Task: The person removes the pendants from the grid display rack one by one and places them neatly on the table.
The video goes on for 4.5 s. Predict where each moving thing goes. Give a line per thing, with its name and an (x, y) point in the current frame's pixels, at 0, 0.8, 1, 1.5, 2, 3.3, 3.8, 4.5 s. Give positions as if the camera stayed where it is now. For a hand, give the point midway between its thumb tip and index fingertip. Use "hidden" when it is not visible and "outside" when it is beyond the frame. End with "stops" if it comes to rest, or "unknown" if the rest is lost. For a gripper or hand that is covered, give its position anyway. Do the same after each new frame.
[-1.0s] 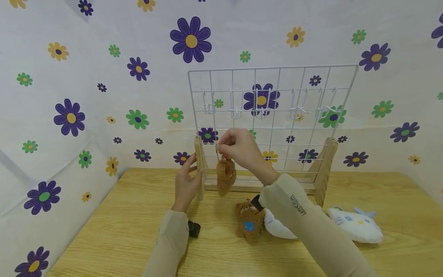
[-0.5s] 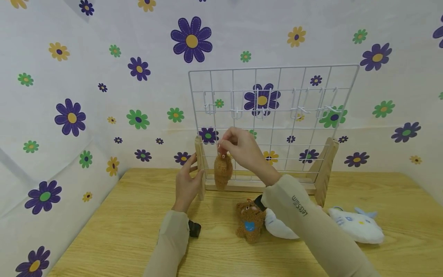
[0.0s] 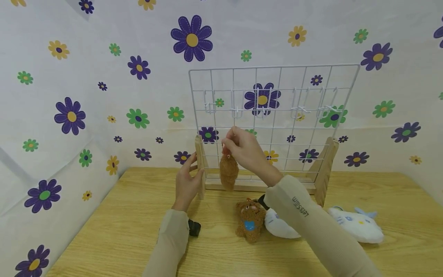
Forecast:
brown teddy bear plush pendant: (228, 172) (232, 180) (232, 180) (230, 185) (230, 194) (230, 209) (228, 214) (227, 217)
right hand: (225, 142) (228, 147) (229, 148) (229, 151) (229, 155) (228, 168) (226, 173) (223, 181)

